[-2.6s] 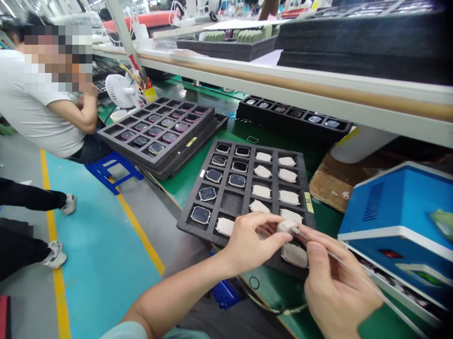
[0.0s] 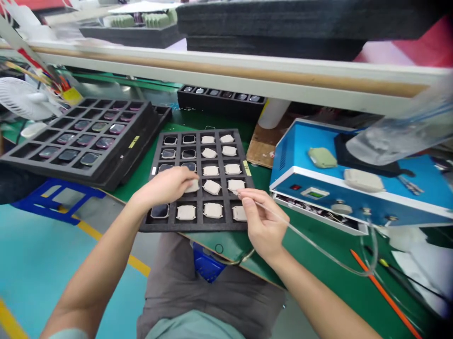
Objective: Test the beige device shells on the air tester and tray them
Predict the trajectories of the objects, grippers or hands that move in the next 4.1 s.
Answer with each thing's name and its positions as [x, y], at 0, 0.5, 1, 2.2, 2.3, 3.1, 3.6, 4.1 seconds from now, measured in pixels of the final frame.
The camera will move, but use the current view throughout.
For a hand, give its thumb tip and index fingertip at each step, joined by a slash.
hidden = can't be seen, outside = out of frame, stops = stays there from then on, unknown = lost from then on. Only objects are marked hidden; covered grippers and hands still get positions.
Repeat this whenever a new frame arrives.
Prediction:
beige device shell: [189, 167] [191, 166] [224, 190] [226, 195] [226, 195] [226, 196] [225, 194] [223, 192]
clear air hose with nozzle: [322, 250] [327, 249] [321, 248] [311, 241] [310, 241] [310, 243] [313, 242] [314, 240]
left hand: [189, 180]/[198, 180] [189, 166]/[193, 164] [229, 195]/[220, 182] [231, 199]/[227, 188] [231, 199]/[227, 187] [232, 201]/[227, 189] [230, 200]/[227, 189] [230, 198]/[224, 187]

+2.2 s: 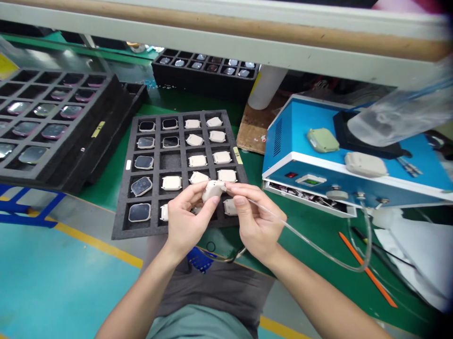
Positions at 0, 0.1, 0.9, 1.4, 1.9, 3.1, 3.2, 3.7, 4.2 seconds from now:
beige device shell: [214, 191] [214, 191] [213, 191] [213, 190] [211, 188] [211, 189] [211, 188] [166, 151] [169, 162]
clear air hose with nozzle: [315, 246] [314, 246] [315, 248] [317, 246] [316, 242] [316, 243] [317, 243] [322, 260] [324, 256]
left hand: [220, 197]/[214, 183] [219, 197]/[214, 183] [220, 198]/[214, 185] [219, 197]/[215, 184] [218, 195]/[211, 182] [218, 195]/[210, 182] [218, 195]/[210, 182] [167, 160]/[174, 151] [175, 137]/[171, 136]

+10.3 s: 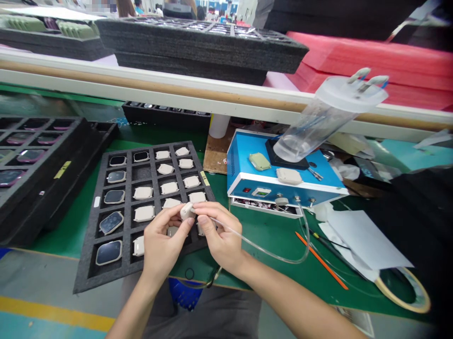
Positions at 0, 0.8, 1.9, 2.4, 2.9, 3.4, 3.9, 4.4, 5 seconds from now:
beige device shell: [188, 211] [148, 177] [144, 175] stops
beige device shell: [142, 156] [142, 156] [179, 212] [184, 212] stops
clear air hose with nozzle: [268, 252] [271, 266] [272, 258] [267, 256] [265, 255] stops
left hand: [193, 217]/[190, 207] [151, 184]/[153, 177] [187, 214]/[179, 199] [190, 216]/[181, 212] [191, 217]/[182, 213] [191, 217]/[182, 213] [191, 216]/[182, 213] [191, 215]/[180, 211] [192, 215]/[180, 210]
right hand: [200, 217]/[192, 215] [198, 226]/[190, 225] [206, 220]/[198, 216] [208, 219]/[200, 215] [208, 218]/[200, 214] [207, 218]/[200, 213] [206, 217]/[198, 214] stops

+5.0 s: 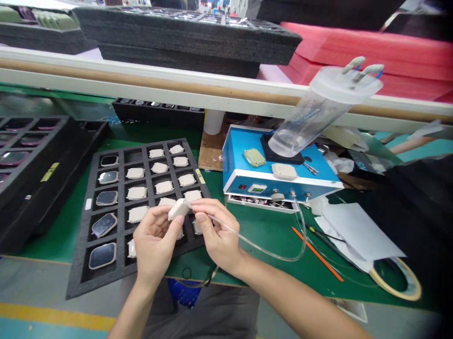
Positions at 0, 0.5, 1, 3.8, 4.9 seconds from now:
beige device shell: [179, 209] [181, 210] [179, 208] [137, 161] [137, 161]
beige device shell: [103, 255] [103, 255] [103, 255] [115, 258] [179, 213]
clear air hose with nozzle: [263, 250] [265, 254] [264, 250] [235, 230] [259, 254]
left hand: [187, 215]/[175, 210] [186, 216]/[176, 214] [187, 215]/[175, 210] [109, 259]/[121, 244] [185, 220]/[178, 208]
right hand: [200, 214]/[191, 211] [199, 216]/[191, 214] [199, 212]/[190, 212] [197, 229]/[197, 225] [199, 219]/[191, 215]

